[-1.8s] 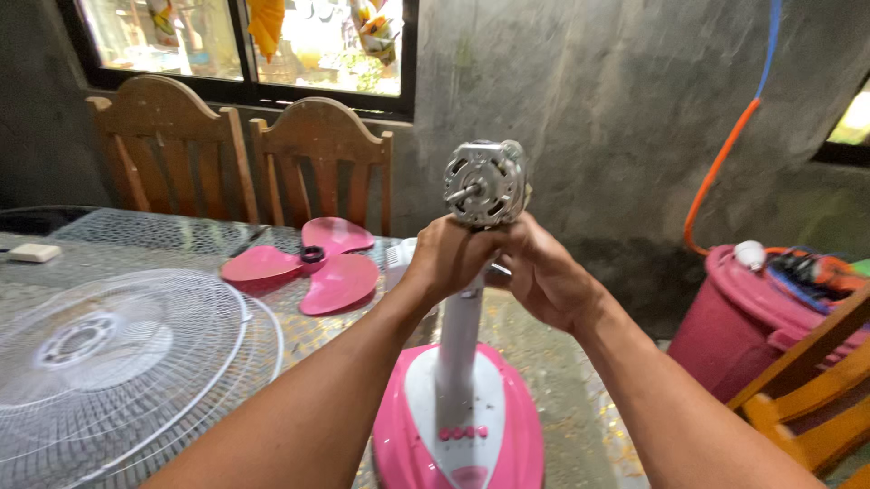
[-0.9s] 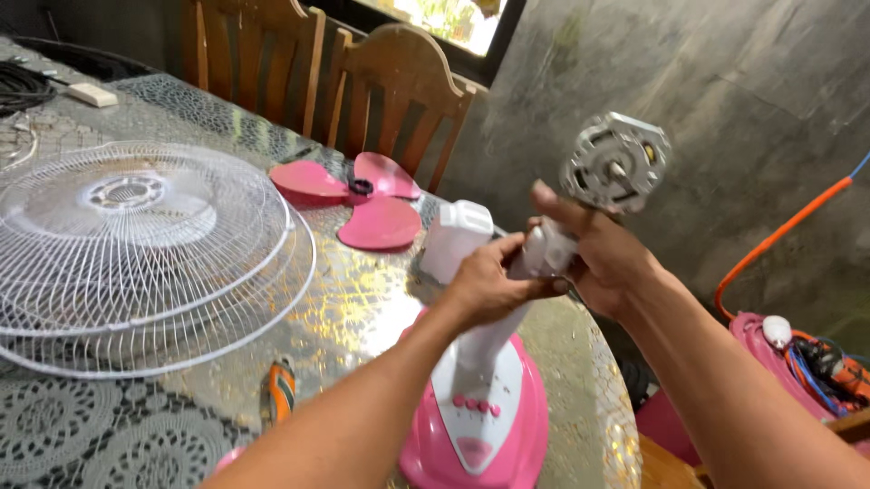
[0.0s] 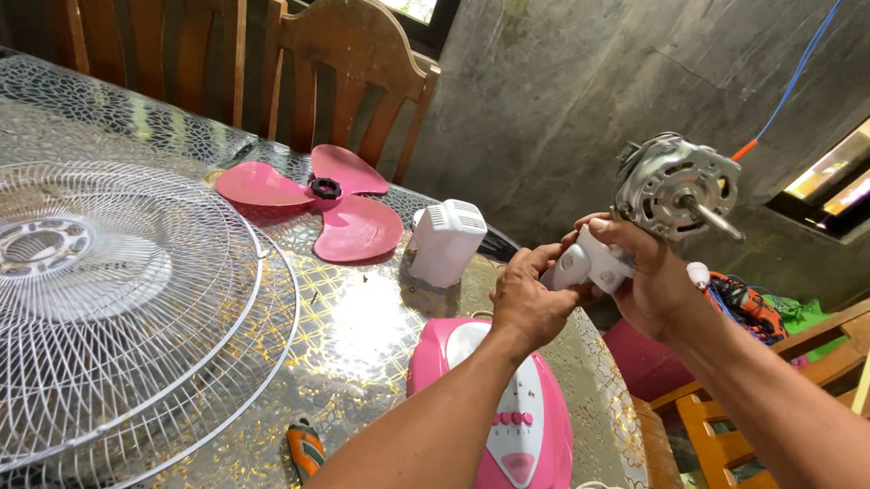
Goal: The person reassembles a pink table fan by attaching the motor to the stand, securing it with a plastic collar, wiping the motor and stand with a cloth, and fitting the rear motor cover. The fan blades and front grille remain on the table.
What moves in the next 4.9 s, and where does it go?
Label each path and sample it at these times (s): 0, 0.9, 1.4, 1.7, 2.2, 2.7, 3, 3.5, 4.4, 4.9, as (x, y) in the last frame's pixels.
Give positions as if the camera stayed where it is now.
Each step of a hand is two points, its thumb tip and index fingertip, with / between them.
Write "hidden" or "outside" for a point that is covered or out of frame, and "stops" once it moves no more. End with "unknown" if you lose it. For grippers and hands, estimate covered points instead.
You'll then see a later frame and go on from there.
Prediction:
pink and white fan stand: (492, 380) (543, 368) (575, 379) (572, 377) (575, 373) (582, 379) (678, 407) (683, 432) (658, 434) (673, 433)
silver metal fan motor: (677, 189) (685, 188) (682, 193) (678, 194) (679, 192) (682, 200) (694, 203) (689, 205) (665, 200) (656, 194)
left hand: (598, 295)/(572, 251) (601, 299)/(587, 265) (596, 292)/(597, 266) (592, 292)/(594, 258) (601, 294)/(590, 266) (610, 299)/(587, 266) (672, 336)/(683, 249) (658, 333)/(673, 291) (635, 321)/(631, 280) (633, 317)/(620, 265)
right hand: (602, 225)/(580, 230) (617, 222)/(600, 230) (608, 229)/(605, 234) (607, 229)/(600, 238) (609, 226)/(595, 242) (604, 228)/(606, 254) (618, 230)/(594, 230) (648, 246)/(596, 241) (643, 328)/(626, 299) outside

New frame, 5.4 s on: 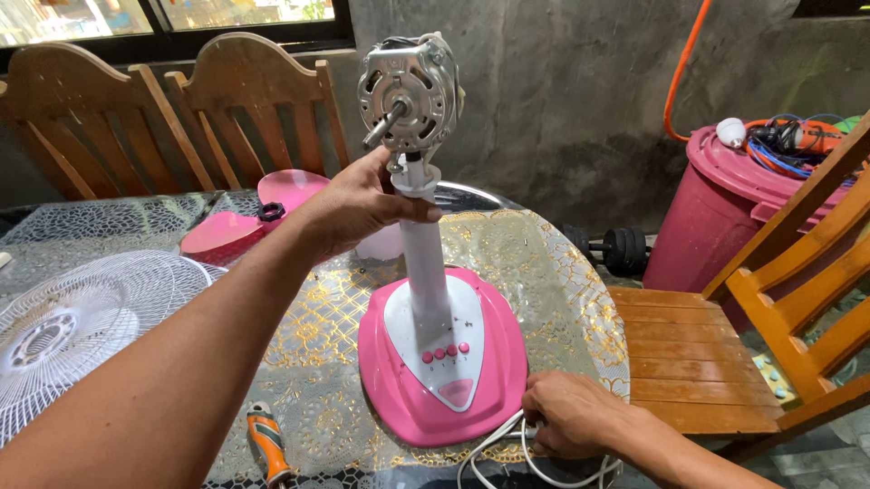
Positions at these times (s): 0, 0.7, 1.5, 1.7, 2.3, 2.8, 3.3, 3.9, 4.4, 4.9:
pink and white fan stand: (431, 312) (427, 313) (423, 311) (424, 310) (430, 298) (444, 295) stops
bolt with white plastic knob: hidden (532, 429) (526, 341) (510, 303) (493, 214) (509, 169) (489, 165) (470, 175) (464, 168) (468, 166)
right hand: (541, 449)/(540, 428) (545, 437)/(535, 418) (534, 349)/(538, 329) (510, 310)/(516, 289) (489, 223)/(494, 208) (501, 179)/(501, 169) (473, 176)/(473, 169) (459, 182)/(441, 177) (447, 181)/(444, 160) (461, 172)/(456, 158)

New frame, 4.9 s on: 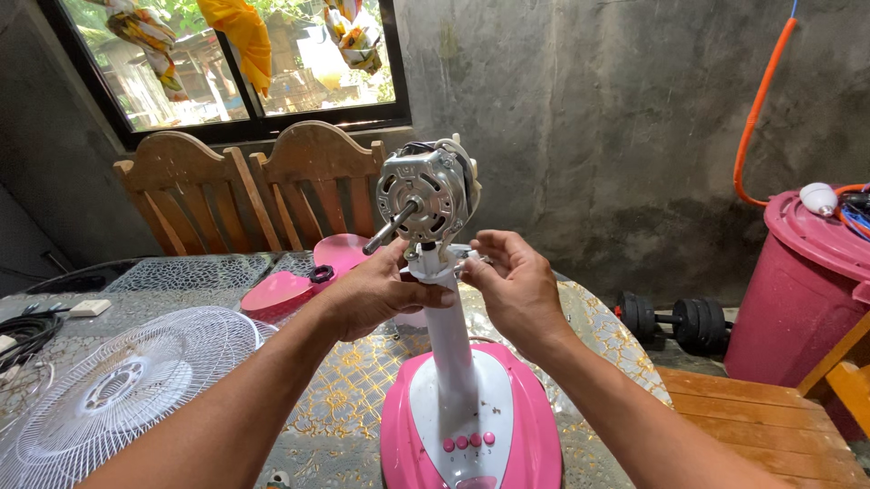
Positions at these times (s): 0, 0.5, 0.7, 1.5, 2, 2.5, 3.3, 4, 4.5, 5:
pink and white fan stand: (455, 380) (457, 380) (458, 379) (466, 378) (463, 356) (469, 359) (469, 361) (468, 367) (465, 378) (466, 376)
silver metal fan motor: (427, 193) (427, 192) (428, 192) (429, 192) (423, 173) (431, 174) (414, 191) (414, 197) (405, 198) (416, 193)
bolt with white plastic knob: (466, 261) (468, 263) (471, 264) (474, 266) (475, 275) (465, 274) (469, 279) (474, 284) (472, 291) (466, 292)
left hand: (448, 301)/(442, 245) (449, 303)/(441, 250) (448, 301)/(439, 241) (462, 284)/(448, 261) (442, 260)/(449, 220) (443, 250)/(459, 228) (436, 236)/(442, 229) (441, 243)/(435, 230) stops
right hand: (472, 257)/(471, 241) (478, 265)/(482, 256) (487, 259)/(485, 258) (484, 263)/(488, 263) (475, 280)/(489, 277) (459, 283)/(473, 283) (465, 286)/(475, 286) (475, 290)/(485, 290) (474, 299)/(484, 298) (472, 290)/(482, 288)

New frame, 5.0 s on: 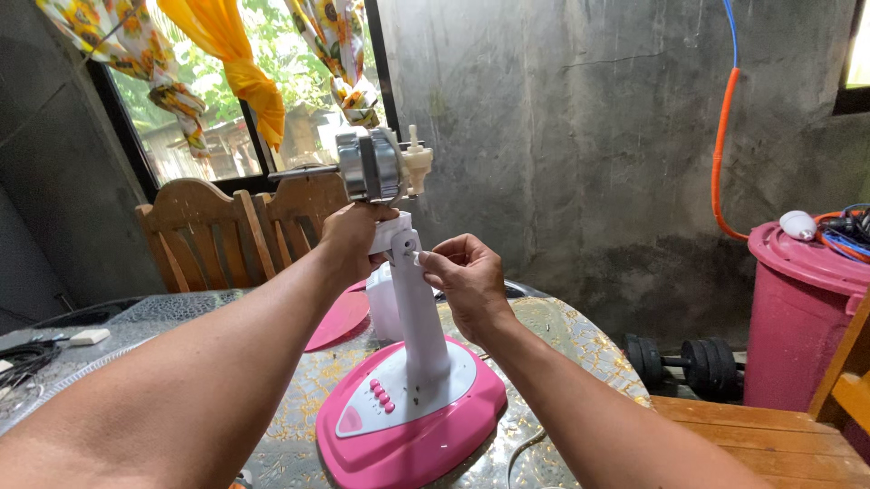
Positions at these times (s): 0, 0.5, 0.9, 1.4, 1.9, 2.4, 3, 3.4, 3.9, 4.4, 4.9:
silver metal fan motor: (372, 164) (381, 158) (380, 156) (388, 156) (421, 151) (409, 154) (401, 156) stops
bolt with white plastic knob: (419, 255) (419, 253) (417, 251) (415, 252) (416, 249) (417, 252) (417, 254) (417, 249) (413, 249) (406, 243) (404, 238)
left hand: (392, 209)/(390, 208) (394, 203)/(390, 207) (396, 202)/(402, 214) (392, 204)/(408, 210) (412, 199)/(421, 210) (406, 202)/(420, 211) (404, 207)/(418, 212) (403, 200)/(417, 208) (403, 207)/(415, 214) (398, 206)/(416, 208) (402, 202)/(415, 215)
right hand: (424, 252)/(435, 252) (422, 251)/(434, 251) (424, 249)/(437, 247) (419, 253)/(433, 252) (415, 251)/(426, 251) (416, 256)/(426, 255) (415, 256)/(426, 256) (415, 254)/(427, 251) (411, 253)/(421, 250) (403, 241)/(416, 239) (397, 237)/(412, 242)

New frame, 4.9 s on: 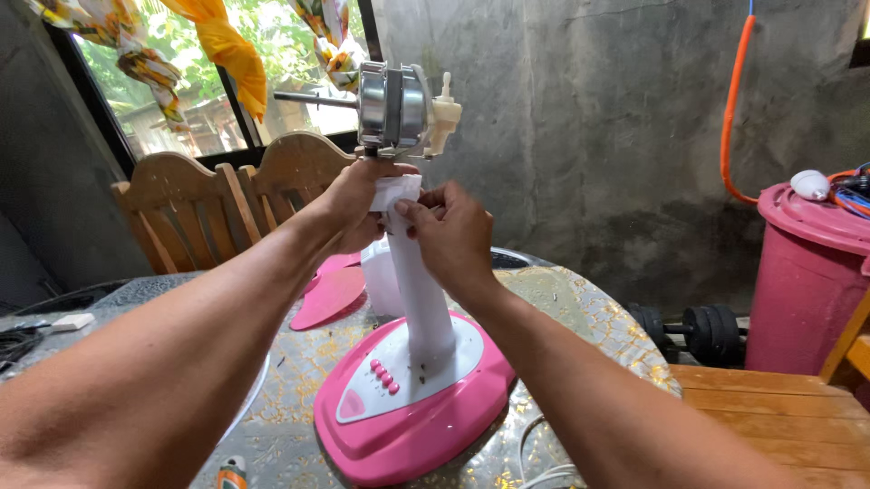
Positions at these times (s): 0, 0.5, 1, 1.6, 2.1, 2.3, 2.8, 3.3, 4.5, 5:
pink and white fan stand: (430, 331) (427, 330) (416, 327) (392, 306) (379, 301) (376, 304) (363, 301) (373, 303) (378, 305) (372, 299)
silver metal fan motor: (397, 109) (399, 118) (403, 133) (401, 133) (401, 131) (401, 134) (397, 127) (412, 134) (409, 137) (405, 134)
bolt with white plastic knob: (406, 206) (413, 210) (407, 210) (394, 206) (387, 203) (391, 208) (396, 213) stops
left hand: (403, 165)/(418, 180) (399, 170)/(417, 176) (396, 176)/(415, 177) (391, 173)/(401, 180) (385, 170)/(391, 178) (383, 174)/(391, 181) (376, 161)/(388, 175) (390, 173)/(401, 182) stops
right hand: (399, 205)/(416, 211) (403, 218)/(427, 212) (398, 217)/(421, 218) (382, 216)/(399, 196) (385, 214)/(395, 196) (376, 223)/(403, 204) (353, 243)/(396, 208) (391, 222)/(401, 209) (399, 209)/(396, 212) (391, 225)/(399, 219)

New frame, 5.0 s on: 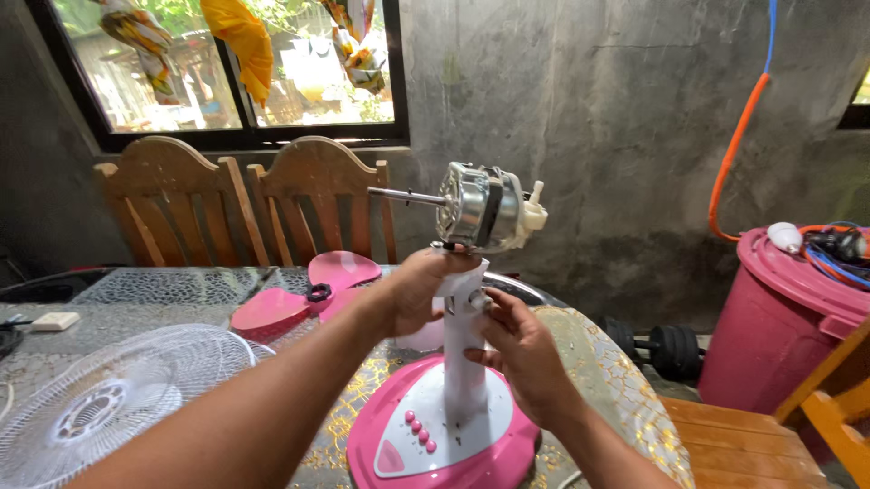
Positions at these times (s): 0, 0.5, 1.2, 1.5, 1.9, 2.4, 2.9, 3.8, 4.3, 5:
pink and white fan stand: (465, 388) (460, 392) (461, 387) (467, 387) (465, 396) (463, 396) (468, 390) (471, 370) stops
left hand: (475, 261)/(478, 263) (458, 253)/(471, 256) (456, 263)/(460, 259) (455, 260)/(460, 263) (437, 259)/(446, 269) (398, 274)/(411, 283) (310, 366)/(321, 365) (379, 380)/(378, 352) (405, 365)/(404, 348) (410, 358)/(415, 353)
right hand: (481, 315)/(475, 295) (441, 336)/(465, 318) (431, 326)/(464, 310) (443, 333)/(468, 316) (457, 349)/(457, 327) (454, 352)/(464, 324) (450, 350)/(480, 329) (419, 430)/(433, 396) (397, 391)/(409, 361) (404, 360)/(407, 349)

